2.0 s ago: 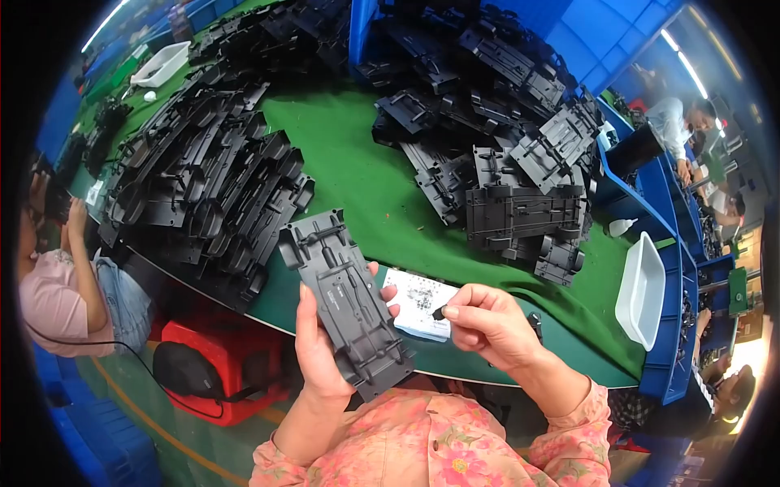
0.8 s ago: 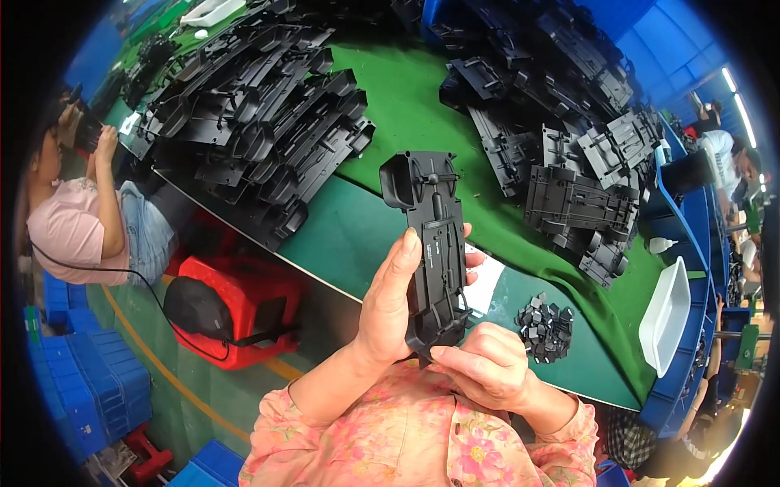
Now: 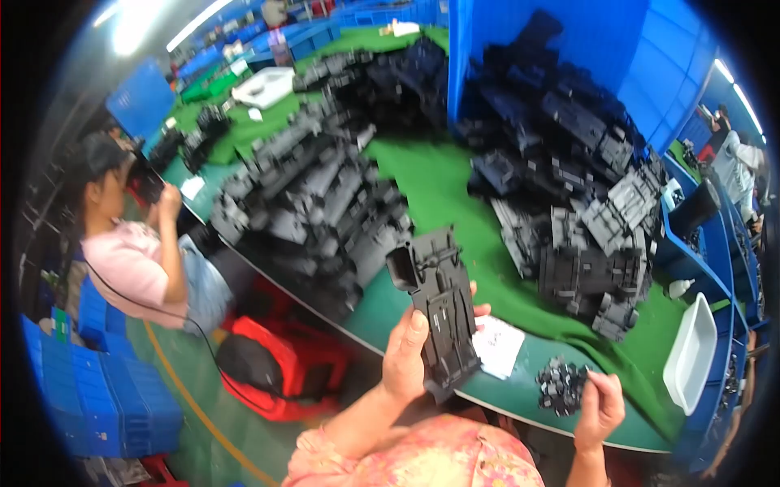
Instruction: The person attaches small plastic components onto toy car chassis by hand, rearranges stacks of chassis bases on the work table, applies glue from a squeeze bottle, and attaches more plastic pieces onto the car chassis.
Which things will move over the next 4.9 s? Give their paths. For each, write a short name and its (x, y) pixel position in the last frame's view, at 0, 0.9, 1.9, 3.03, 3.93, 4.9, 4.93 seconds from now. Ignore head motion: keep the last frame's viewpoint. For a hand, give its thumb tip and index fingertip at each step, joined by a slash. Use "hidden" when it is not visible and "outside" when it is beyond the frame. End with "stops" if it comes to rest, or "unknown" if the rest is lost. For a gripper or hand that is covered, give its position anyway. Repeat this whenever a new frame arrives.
black toy car chassis: (439, 312) (352, 9) (334, 124) (367, 123) stops
black toy car chassis: (591, 270) (591, 270) (591, 270) (591, 270) (591, 270) (565, 345) (553, 345)
left hand: (417, 312)/(458, 284) (336, 2)/outside (321, 120)/(318, 121) (355, 56)/(355, 60) (537, 275)/(526, 253) (535, 365)/(534, 313) (541, 371)/(543, 322)
right hand: (590, 385)/(589, 377) (596, 406)/(598, 400) (599, 405)/(603, 396) (593, 400)/(595, 394) (616, 336)/(612, 337) (595, 356)/(583, 364) (587, 359)/(573, 360)

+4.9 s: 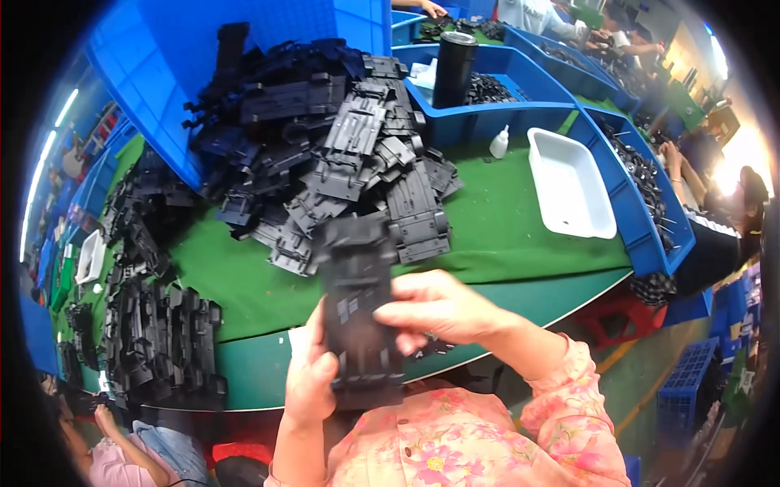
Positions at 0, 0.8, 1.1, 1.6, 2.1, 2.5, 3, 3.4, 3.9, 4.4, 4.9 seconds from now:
black toy car chassis: (362, 312) (307, 371) (304, 373) (287, 384) (285, 390) (286, 383) (285, 372) (286, 367) (283, 369) (281, 371) (272, 398)
small black plastic piece: hidden (445, 308) (455, 301) (359, 341) (334, 341) (332, 341) (337, 355) (340, 383) (341, 385) (345, 390) (352, 387)
left hand: (336, 355)/(329, 304) (308, 382)/(307, 350) (301, 383)/(304, 354) (243, 400)/(298, 363) (246, 404)/(284, 366) (244, 395)/(282, 359) (239, 381)/(277, 346) (236, 377)/(277, 339) (237, 386)/(288, 345) (237, 391)/(286, 348) (236, 442)/(286, 365)
right hand: (388, 307)/(384, 313) (456, 314)/(454, 305) (463, 297)/(460, 295) (376, 339)/(365, 335) (359, 346)/(343, 340) (342, 340)/(343, 336) (343, 349)/(349, 352) (364, 377)/(347, 374) (369, 384)/(348, 380) (372, 388)/(351, 386) (363, 386)/(365, 388)

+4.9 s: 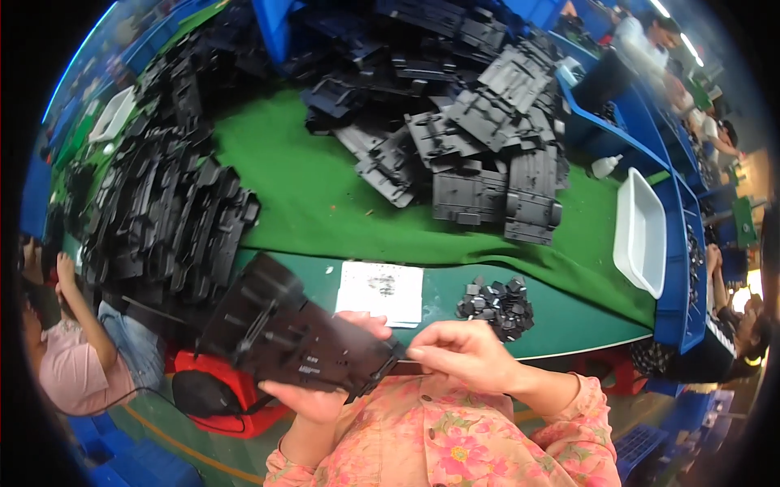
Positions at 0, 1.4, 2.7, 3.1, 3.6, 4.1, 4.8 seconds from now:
black toy car chassis: (301, 341) (306, 315) (294, 323) (292, 322) (295, 317) (304, 306) (320, 290)
small black plastic piece: hidden (507, 281) (386, 283) (378, 279) (390, 275) (400, 316) (363, 380)
left hand: (239, 391)/(340, 306) (248, 328)/(309, 285) (244, 342)/(314, 299) (245, 342)/(312, 296) (249, 326)/(310, 288) (258, 306)/(326, 273) (285, 297)/(346, 268)
right hand: (418, 355)/(414, 357) (520, 285)/(514, 277) (402, 287)/(393, 277) (398, 288)/(392, 279) (399, 274)/(402, 274) (409, 322)/(411, 315) (399, 379)/(374, 374)

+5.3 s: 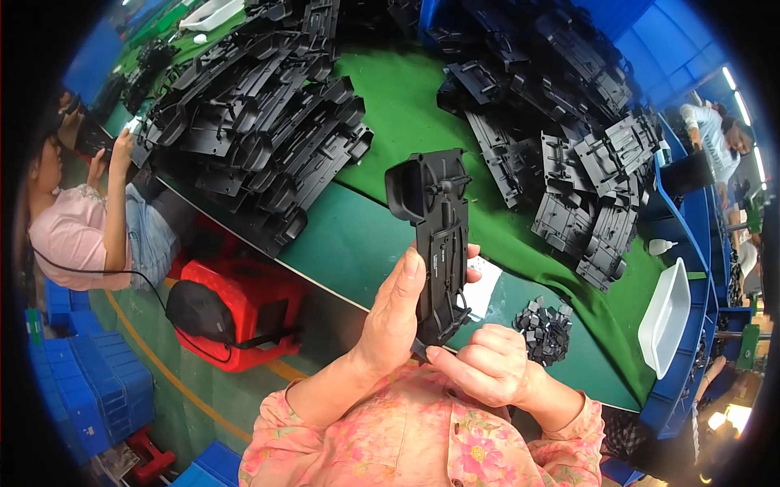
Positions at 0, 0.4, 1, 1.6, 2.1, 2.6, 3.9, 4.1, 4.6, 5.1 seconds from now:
black toy car chassis: (436, 247) (410, 235) outside (326, 18) (298, 24) hidden (310, 2) stops
black toy car chassis: (563, 222) (563, 222) (563, 222) (563, 222) (563, 222) (563, 222) (608, 227) (601, 233) (480, 245) (393, 259)
left hand: (399, 250)/(452, 235) (385, 226)/(420, 210) outside (322, 3)/(315, 9) (291, 5)/(283, 10) outside (456, 254)/(468, 244) (466, 256)/(477, 246) (431, 262)/(450, 232) (335, 235)/(388, 219)
right hand: (452, 361)/(439, 349) (588, 329)/(588, 321) (588, 341)/(587, 337) (586, 342)/(587, 335) (586, 342)/(590, 332) (585, 329)/(586, 326) (604, 258)/(613, 237) (637, 230)/(632, 216) (492, 305)/(500, 277) (571, 327)/(573, 320)

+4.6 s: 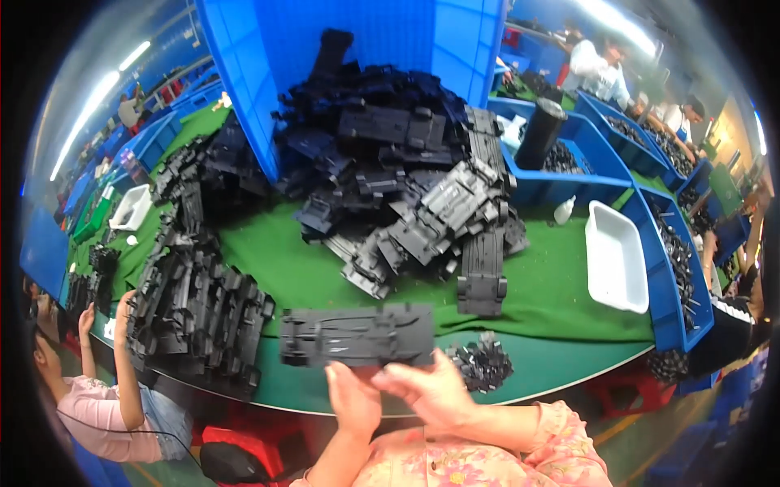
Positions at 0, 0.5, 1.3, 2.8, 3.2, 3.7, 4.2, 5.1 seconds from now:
black toy car chassis: (357, 336) (313, 372) (310, 383) (306, 372) (308, 367) (305, 368) (311, 364) (316, 374)
small black plastic piece: hidden (485, 335) (435, 350) (373, 353) (379, 372) (373, 399) (376, 400) hidden
left hand: (335, 362)/(345, 334) (274, 371)/(302, 346) (270, 385)/(312, 357) (276, 377)/(314, 347) (272, 371)/(313, 340) (270, 378)/(315, 342) (274, 382)/(322, 345) (275, 380)/(314, 351)
right hand: (394, 370)/(395, 346) (498, 342)/(496, 335) (444, 351)/(438, 345) (381, 349)/(389, 352) (390, 374)/(389, 371) (403, 405)/(384, 396) (408, 407)/(385, 398) (492, 337)/(487, 330)

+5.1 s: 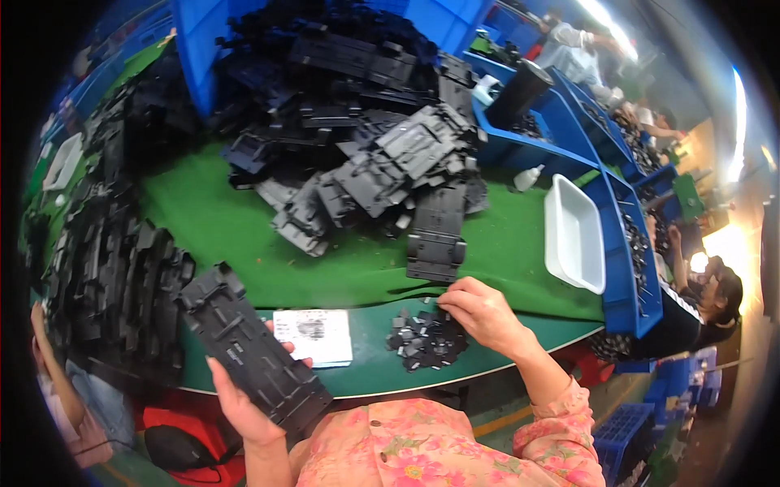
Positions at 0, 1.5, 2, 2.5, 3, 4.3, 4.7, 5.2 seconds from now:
black toy car chassis: (253, 351) (247, 338) (253, 335) (237, 344) (235, 337) (246, 323) (272, 309) (329, 358)
small black plastic piece: (434, 301) (322, 350) (320, 363) (315, 325) (318, 343) (294, 406) (325, 393) hidden
left hand: (207, 360)/(250, 321) (212, 341)/(247, 307) (219, 336)/(257, 303) (203, 348)/(237, 314) (199, 341)/(239, 307) (223, 344)/(258, 302) (252, 327)/(274, 287) (297, 369)/(337, 321)
right hand: (452, 308)/(448, 300) (328, 341)/(331, 343) (327, 358)/(334, 360) (335, 331)/(328, 327) (325, 337)/(328, 340) (333, 411)/(302, 402) (342, 389)/(321, 389) (472, 352)/(468, 351)

